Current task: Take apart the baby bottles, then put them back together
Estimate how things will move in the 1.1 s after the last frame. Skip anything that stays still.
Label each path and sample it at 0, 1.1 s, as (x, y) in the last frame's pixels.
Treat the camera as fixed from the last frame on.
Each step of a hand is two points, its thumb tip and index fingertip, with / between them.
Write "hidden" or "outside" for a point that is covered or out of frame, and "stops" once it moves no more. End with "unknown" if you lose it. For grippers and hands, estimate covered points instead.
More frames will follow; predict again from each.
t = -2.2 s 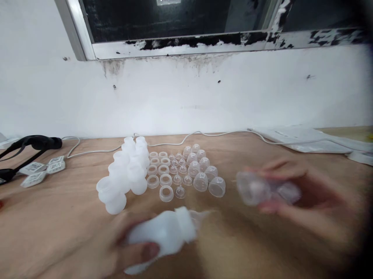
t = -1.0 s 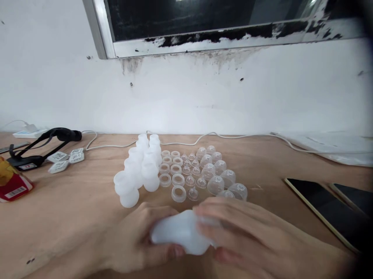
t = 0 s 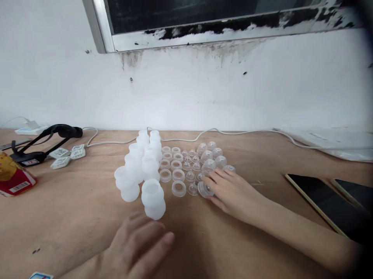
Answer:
translucent screw ring: (205, 188) (186, 207)
right hand: (209, 194)/(205, 184) (215, 194)/(211, 193)

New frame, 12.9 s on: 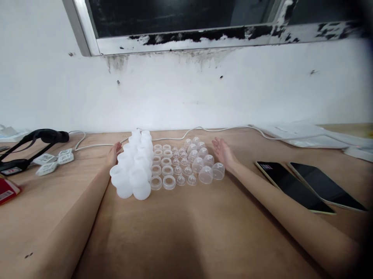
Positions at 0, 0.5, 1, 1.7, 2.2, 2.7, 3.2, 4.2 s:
clear silicone nipple: (181, 181) (181, 181) (181, 181) (181, 181) (181, 181) (181, 181) (181, 181) (182, 189)
right hand: (222, 138)/(215, 136) (213, 141)/(208, 141) (210, 138)/(202, 139) (193, 231)/(178, 201) unknown

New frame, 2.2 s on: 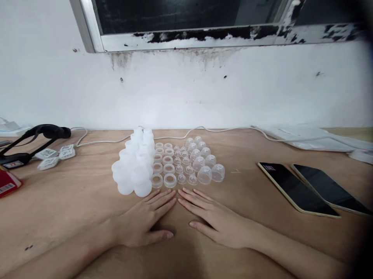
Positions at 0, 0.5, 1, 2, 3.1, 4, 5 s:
translucent screw ring: (170, 181) (170, 181) (170, 181) (174, 186) (178, 181) (179, 182) (183, 183)
clear silicone nipple: (181, 179) (181, 179) (181, 179) (184, 188) (190, 174) (184, 179) (184, 183)
left hand: (171, 238)/(179, 198) (171, 237)/(179, 197) (171, 236)/(178, 197) (179, 193)/(180, 176) (180, 186)/(177, 173) (181, 190)/(175, 180) (184, 194)/(180, 179)

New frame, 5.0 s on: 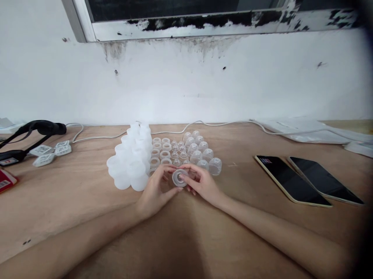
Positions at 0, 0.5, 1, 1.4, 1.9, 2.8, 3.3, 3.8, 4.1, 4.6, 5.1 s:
left hand: (181, 188)/(177, 173) (178, 180)/(176, 178) (178, 181)/(175, 179) (178, 181)/(174, 180) (175, 179)/(172, 178) (176, 179)/(173, 174) (175, 179)/(173, 178) (175, 181)/(174, 179) (174, 179)/(172, 177) (176, 181)/(173, 177) (179, 185)/(176, 175)
right hand: (179, 176)/(178, 171) (179, 180)/(177, 179) (180, 181)/(177, 180) (180, 179)/(174, 176) (178, 182)/(173, 176) (178, 180)/(174, 174) (178, 178)/(176, 177) (175, 178)/(173, 179) (178, 179)/(171, 174) (179, 178)/(172, 174) (179, 178)/(172, 169)

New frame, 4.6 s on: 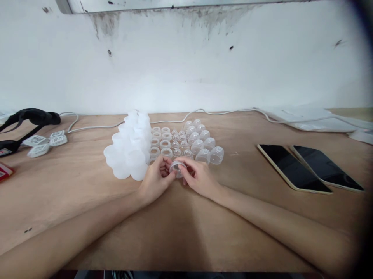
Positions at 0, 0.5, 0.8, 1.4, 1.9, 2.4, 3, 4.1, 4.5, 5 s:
white plastic baby bottle: (138, 164) (138, 164) (138, 164) (170, 169) (167, 166) (166, 164) (167, 175) (164, 174) (166, 170) (166, 168)
translucent screw ring: (177, 169) (179, 165) (184, 159) (185, 158) (190, 156) (188, 157) (188, 166) (187, 168) (187, 167) (186, 165)
clear silicone nipple: (177, 170) (179, 165) (184, 161) (186, 161) (191, 159) (194, 156) (196, 163) stops
left hand: (177, 171)/(173, 166) (180, 174)/(177, 164) (147, 168)/(143, 145) (176, 174)/(171, 152) (172, 175)/(167, 153) (173, 172)/(166, 164) (171, 171)/(174, 171) (170, 168)/(171, 172) (174, 178)/(174, 163) (173, 177)/(172, 160)
right hand: (180, 167)/(173, 163) (180, 167)/(173, 158) (182, 163)/(178, 151) (192, 155)/(186, 146) (196, 155)/(194, 138) (192, 163)/(192, 151) (188, 178)/(184, 152) (190, 178)/(183, 161) (187, 172)/(184, 161) (190, 171)/(185, 158)

